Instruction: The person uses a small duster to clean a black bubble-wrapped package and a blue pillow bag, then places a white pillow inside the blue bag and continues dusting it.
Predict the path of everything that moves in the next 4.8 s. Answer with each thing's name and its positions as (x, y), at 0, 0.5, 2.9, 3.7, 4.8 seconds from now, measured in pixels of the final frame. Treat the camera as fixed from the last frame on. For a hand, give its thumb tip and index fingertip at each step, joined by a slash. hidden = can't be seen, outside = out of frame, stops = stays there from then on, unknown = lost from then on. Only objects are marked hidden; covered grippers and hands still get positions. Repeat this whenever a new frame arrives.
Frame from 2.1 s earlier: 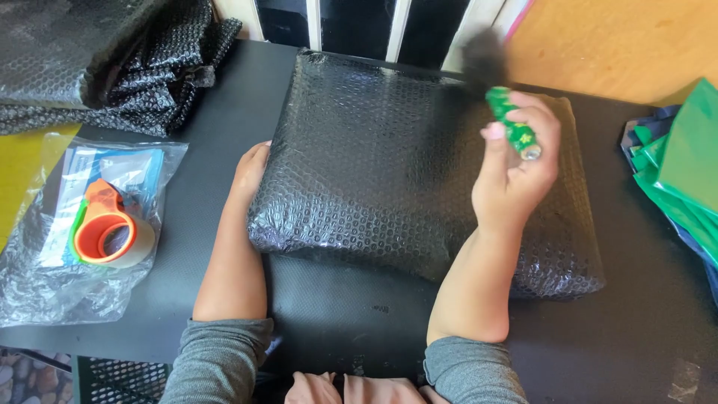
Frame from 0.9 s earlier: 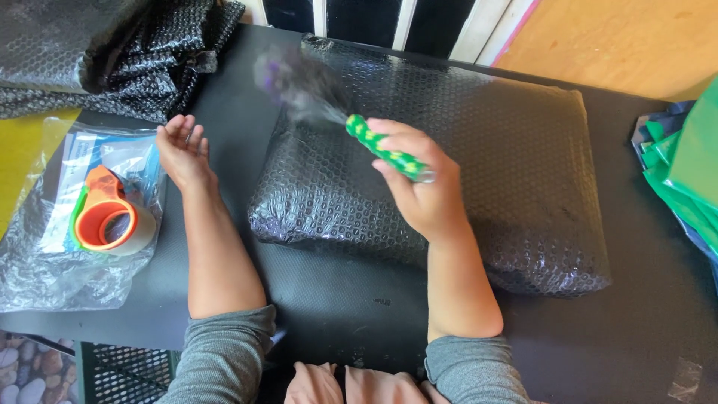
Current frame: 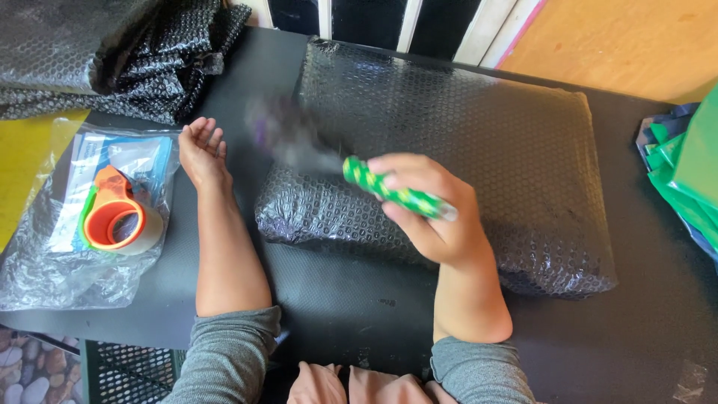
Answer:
feather duster with green handle: (317, 155) (365, 93) (701, 326) (589, 305) (482, 289)
left hand: (186, 129)/(204, 121) (205, 128)/(221, 123) (268, 139)/(277, 139) stops
right hand: (385, 201)/(384, 182) (420, 156)/(433, 140) outside outside/(659, 386) (599, 326)/(588, 312)

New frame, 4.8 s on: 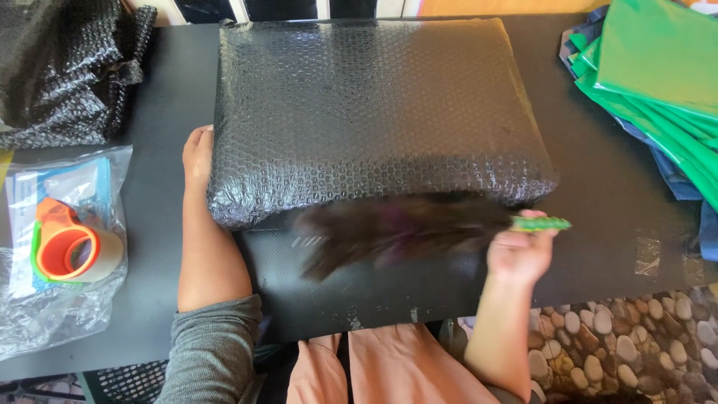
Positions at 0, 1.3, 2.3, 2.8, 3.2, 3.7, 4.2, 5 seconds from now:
feather duster with green handle: (449, 224) (624, 162) stops
black bubble-wrapped package: (376, 123) (378, 138) outside outside stops
blue pillow bag with clear window: hidden hidden hidden hidden (655, 170) (658, 171) (637, 160) (646, 155)
stack of folded green bags: (656, 79) (656, 79) (656, 79) (656, 79) (656, 79) outside outside outside
left hand: (209, 130)/(217, 129) (222, 142)/(219, 125) (616, 353)/(636, 345) (412, 196)/(419, 183) (373, 184)/(378, 175) (400, 194)/(402, 185) (426, 200)/(432, 191) (651, 184)/(614, 173)
right hand: (553, 225)/(542, 216) (531, 193)/(542, 179) outside (711, 299)/outside (676, 188)/(679, 198) (713, 159)/(699, 183) (611, 185)/(659, 145) (680, 164)/(666, 175)

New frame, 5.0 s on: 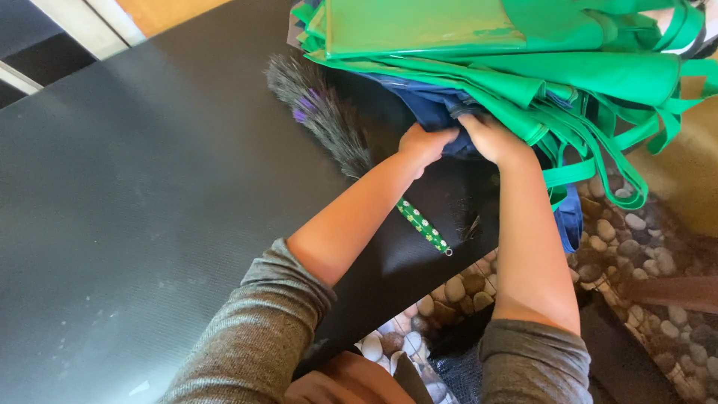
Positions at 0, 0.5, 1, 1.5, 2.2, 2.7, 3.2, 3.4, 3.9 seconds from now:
feather duster with green handle: (348, 148) (348, 148) (348, 148) (348, 148) (348, 148) (348, 148) (353, 152) (275, 131) (33, 203)
blue pillow bag with clear window: (438, 110) (442, 115) (156, 123) (50, 228) (107, 219) (117, 214) (82, 219) stops
stack of folded green bags: (482, 45) (514, 20) (478, 29) (357, 29) stops
left hand: (453, 136)/(430, 133) (386, 136)/(382, 133) outside outside (136, 337)/(111, 289) (35, 348)/(28, 334) (8, 345)/outside outside outside
right hand: (456, 112)/(465, 120) (491, 106)/(512, 110) (491, 136)/(525, 128) (280, 206)/(275, 170) (183, 146)/(194, 146) (307, 187)/(334, 149) (424, 196)/(426, 184) (364, 201)/(368, 178) (154, 185)/(147, 174)

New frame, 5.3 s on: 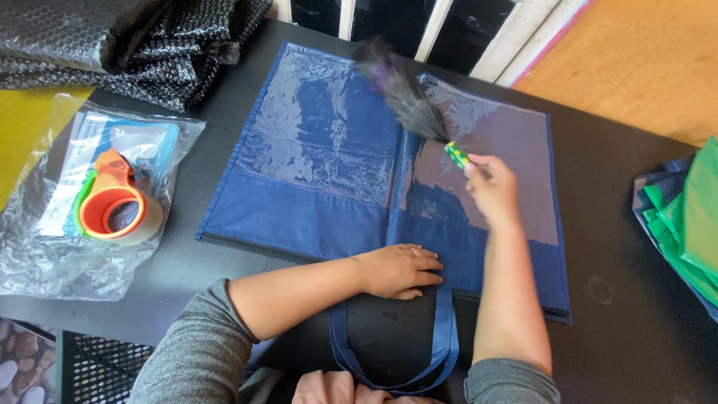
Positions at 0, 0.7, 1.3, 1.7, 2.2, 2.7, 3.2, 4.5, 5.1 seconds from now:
feather duster with green handle: (424, 116) (464, 157) (489, 147) (466, 176) (496, 242) (480, 253) (550, 187) (645, 225) (645, 225)
blue pillow bag with clear window: (398, 168) (398, 168) (398, 168) (398, 168) (398, 168) (398, 168) (398, 168) (397, 172) (540, 195)
left hand: (419, 293)/(436, 281) (420, 292)/(441, 288) (420, 295)/(439, 289) (417, 295)/(438, 289) (415, 292)/(437, 286) (418, 294)/(438, 287) (417, 293)/(439, 286) (435, 346)/(440, 260) (423, 243)/(427, 237)
right hand: (467, 169)/(469, 160) (528, 219)/(525, 209) (530, 219)/(532, 207) (535, 228)/(532, 218) (581, 285)/(572, 273) (570, 285)/(556, 271) (591, 261)/(581, 249) (550, 236)/(549, 222) (427, 307)/(435, 270)

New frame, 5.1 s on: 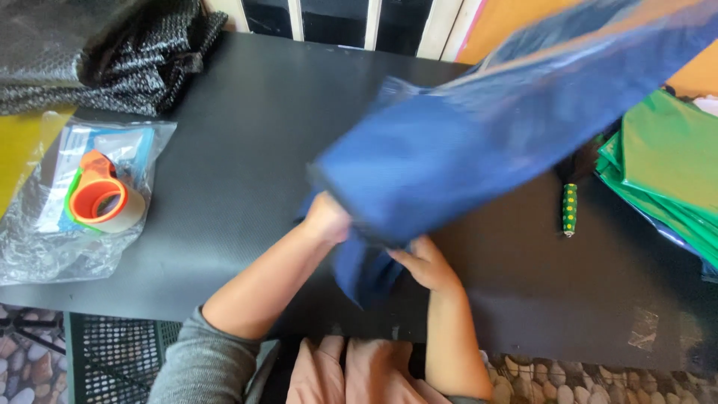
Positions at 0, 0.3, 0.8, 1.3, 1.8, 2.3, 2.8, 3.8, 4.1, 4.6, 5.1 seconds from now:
feather duster with green handle: (576, 166) (576, 166) (576, 166) (576, 166) (576, 166) (576, 166) (576, 166) (325, 108) (311, 143) (325, 104) (338, 100)
blue pillow bag with clear window: (482, 140) (407, 108) (373, 155) (361, 149) (347, 137) (369, 152) (363, 145) stops
left hand: (377, 191)/(382, 188) (292, 158)/(316, 156) (275, 193)/(295, 189) (284, 192)/(290, 195) (295, 197)/(294, 199) (277, 200)/(260, 193) (191, 217)/(148, 212) (399, 246)/(412, 234) (397, 239)/(407, 237) (394, 235)/(397, 238) (392, 235)/(396, 233)
right hand: (393, 253)/(397, 219) (407, 233)/(424, 209) (448, 222)/(432, 241) (459, 215)/(462, 193) (493, 152)/(490, 142) (491, 255)/(483, 244) (547, 218)/(570, 199) (387, 142)/(382, 130) (391, 158)/(385, 147) (384, 150)/(383, 139) (382, 147)/(387, 135)

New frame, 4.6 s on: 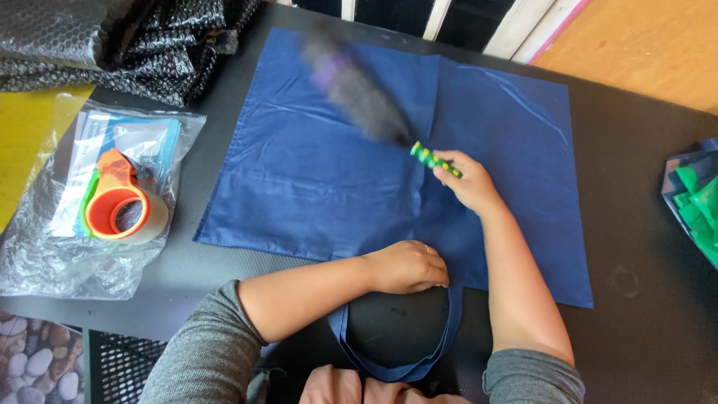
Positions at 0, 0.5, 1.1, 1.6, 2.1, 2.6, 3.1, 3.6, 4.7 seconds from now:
feather duster with green handle: (372, 110) (388, 106) (495, 130) (449, 168) (418, 229) (477, 168) (578, 156) (572, 165) (490, 193)
left hand: (441, 283)/(444, 285) (439, 284)/(444, 281) (432, 283)/(441, 277) (431, 285)/(449, 255) stops
right hand: (435, 172)/(434, 157) (432, 167)/(439, 152) (543, 194)/(545, 186) (534, 209)/(529, 200) (523, 232)/(508, 224) (564, 229)/(550, 214) (613, 230)/(606, 216) (619, 236)/(612, 224) (582, 235)/(571, 225)

